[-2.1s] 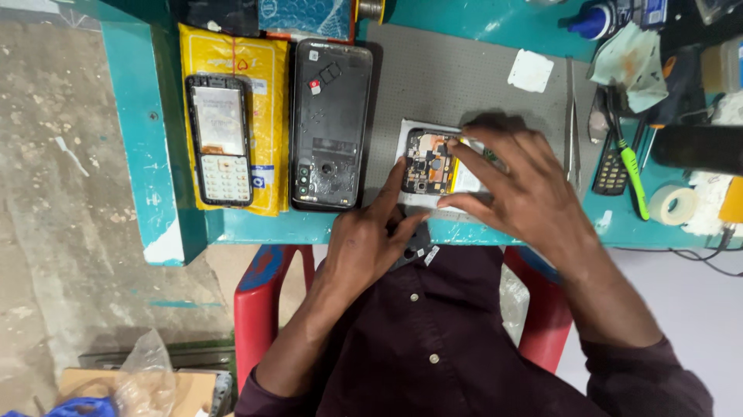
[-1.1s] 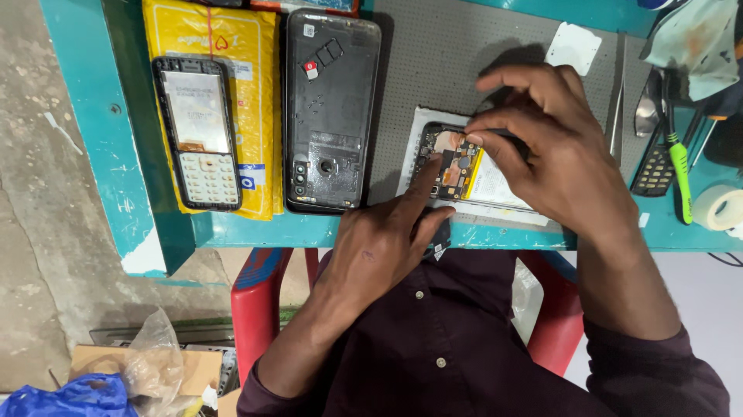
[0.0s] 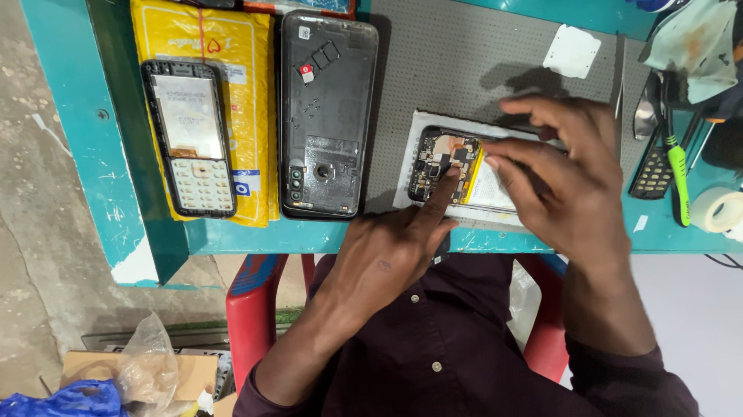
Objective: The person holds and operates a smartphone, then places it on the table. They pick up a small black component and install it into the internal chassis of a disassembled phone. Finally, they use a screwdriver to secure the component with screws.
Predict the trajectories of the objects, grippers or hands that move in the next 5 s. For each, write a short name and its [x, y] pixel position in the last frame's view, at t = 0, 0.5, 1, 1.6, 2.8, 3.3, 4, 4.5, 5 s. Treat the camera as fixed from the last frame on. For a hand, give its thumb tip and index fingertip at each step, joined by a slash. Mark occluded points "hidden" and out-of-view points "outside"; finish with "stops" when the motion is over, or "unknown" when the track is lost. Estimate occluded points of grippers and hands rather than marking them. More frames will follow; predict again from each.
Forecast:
right hand: [483, 155]/[487, 141] [477, 158]/[478, 150] [475, 160]/[475, 147] [478, 159]/[477, 148] [485, 155]/[483, 140] [490, 163]/[478, 151] [475, 160]/[479, 150] [478, 166]/[473, 153] [474, 162]/[478, 141]

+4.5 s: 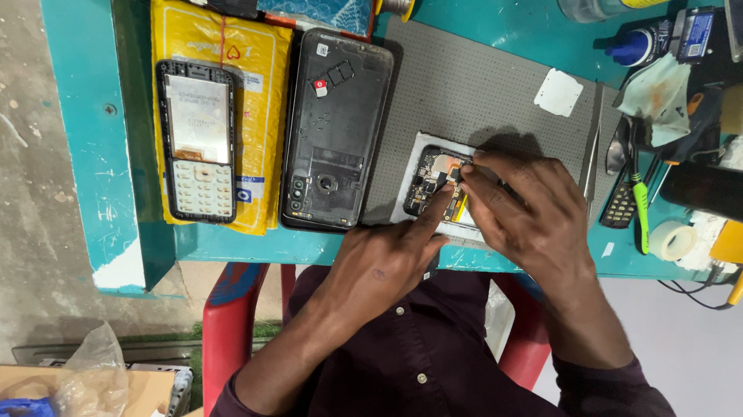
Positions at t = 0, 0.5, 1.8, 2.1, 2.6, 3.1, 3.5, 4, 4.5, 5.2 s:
black plastic motherboard cover: [430, 265] [432, 262] [432, 259] [427, 263] [429, 269] [445, 255] [440, 256] [434, 256] [428, 257] [425, 263]
left hand: [441, 245]/[442, 189] [442, 249]/[444, 191] [442, 246]/[439, 186] [435, 241]/[401, 175] [435, 251]/[408, 186] [444, 233]/[451, 189] [414, 240]/[452, 187] [440, 241]/[454, 185] [442, 241]/[455, 191] [442, 246]/[452, 186]
right hand: [474, 185]/[471, 173] [472, 181]/[478, 163] [467, 187]/[467, 171] [450, 214]/[468, 174] [458, 238]/[472, 179] [464, 238]/[480, 177] [458, 236]/[478, 177] [457, 237]/[475, 177] [460, 225]/[479, 178] [447, 237]/[477, 182]

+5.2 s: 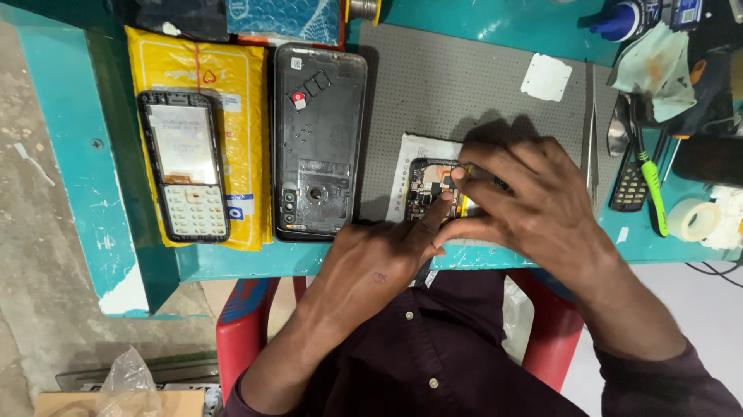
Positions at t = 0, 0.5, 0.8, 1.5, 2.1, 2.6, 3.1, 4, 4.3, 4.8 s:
black plastic motherboard cover: [423, 272] [417, 278] [419, 281] [413, 283] [411, 276] [409, 285] [446, 280] [464, 216] [455, 215] [455, 204]
left hand: [440, 254]/[442, 193] [439, 257]/[446, 195] [442, 259]/[447, 198] [434, 266]/[443, 206] [433, 260]/[441, 198] [435, 266]/[444, 209] [447, 249]/[448, 220] [430, 227]/[428, 212] [431, 238]/[429, 226] [374, 250]/[395, 224]
right hand: [446, 244]/[469, 187] [447, 238]/[463, 181] [441, 251]/[461, 188] [458, 179]/[458, 164] [470, 156]/[463, 153] [465, 178]/[463, 168] [457, 289]/[454, 259] [449, 257]/[516, 190] [453, 260]/[483, 205] [456, 246]/[476, 174]

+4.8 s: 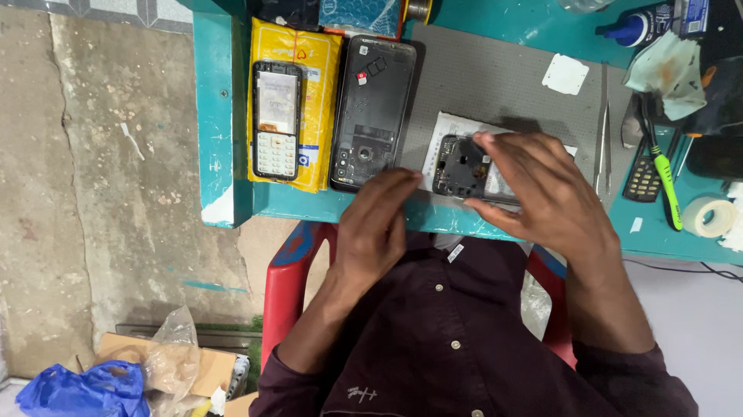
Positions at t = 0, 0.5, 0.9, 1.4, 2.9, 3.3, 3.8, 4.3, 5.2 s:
left hand: [397, 202]/[415, 175] [438, 200]/[446, 163] [437, 197]/[446, 160] [432, 188]/[441, 161] [437, 191]/[437, 155] [434, 189]/[437, 155] [435, 187]/[436, 148] [436, 194]/[439, 149] [433, 193]/[434, 156]
right hand: [467, 209]/[484, 139] [462, 204]/[467, 158] [463, 201]/[468, 165] [468, 206]/[466, 165] [465, 200]/[454, 165] [463, 202]/[449, 164] [457, 205]/[451, 163] [461, 202]/[453, 169] [464, 202]/[457, 169]

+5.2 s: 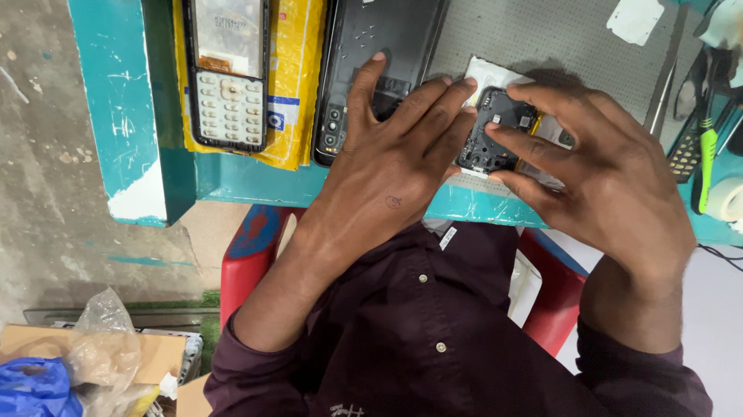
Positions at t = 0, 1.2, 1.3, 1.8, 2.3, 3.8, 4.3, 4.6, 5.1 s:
black plastic motherboard cover: [496, 132] [509, 133] [509, 130] [503, 132] [505, 128] [501, 133] [502, 134] [503, 133] [513, 146]
left hand: [456, 168]/[465, 116] [455, 180]/[479, 146] [450, 178]/[475, 143] [469, 173]/[467, 140] [462, 170]/[470, 149] [473, 183]/[469, 135] [472, 182]/[469, 131] [474, 180]/[466, 131] [485, 189]/[479, 133]
right hand: [498, 183]/[496, 137] [495, 188]/[545, 60] [500, 188]/[553, 57] [495, 191]/[510, 131] [494, 185]/[505, 137] [489, 194]/[535, 98] [490, 193]/[545, 89] [489, 195]/[552, 92] [490, 205]/[568, 104]

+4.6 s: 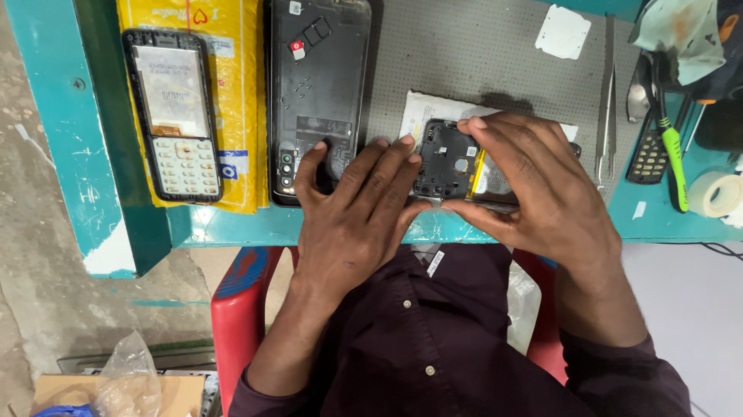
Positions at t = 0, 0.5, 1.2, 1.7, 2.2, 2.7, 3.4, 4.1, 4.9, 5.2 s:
black plastic motherboard cover: [446, 160] [452, 172] [415, 182] [413, 167] [436, 157] [448, 155] [435, 172] [437, 186] [455, 155] [456, 154]
left hand: [428, 204]/[412, 161] [433, 213]/[417, 164] [399, 204]/[383, 163] [400, 183]/[389, 144] [429, 174]/[414, 131] [441, 170]/[427, 130] [420, 185]/[411, 144] [420, 203]/[414, 160] [444, 171]/[432, 132] [446, 171]/[436, 131]
right hand: [446, 215]/[476, 122] [446, 226]/[486, 133] [466, 197]/[475, 154] [468, 180]/[476, 155] [494, 156]/[502, 151] [480, 159]/[491, 152] [484, 156]/[497, 152] [481, 155]/[495, 151] [457, 213]/[485, 144] [455, 211]/[476, 145]

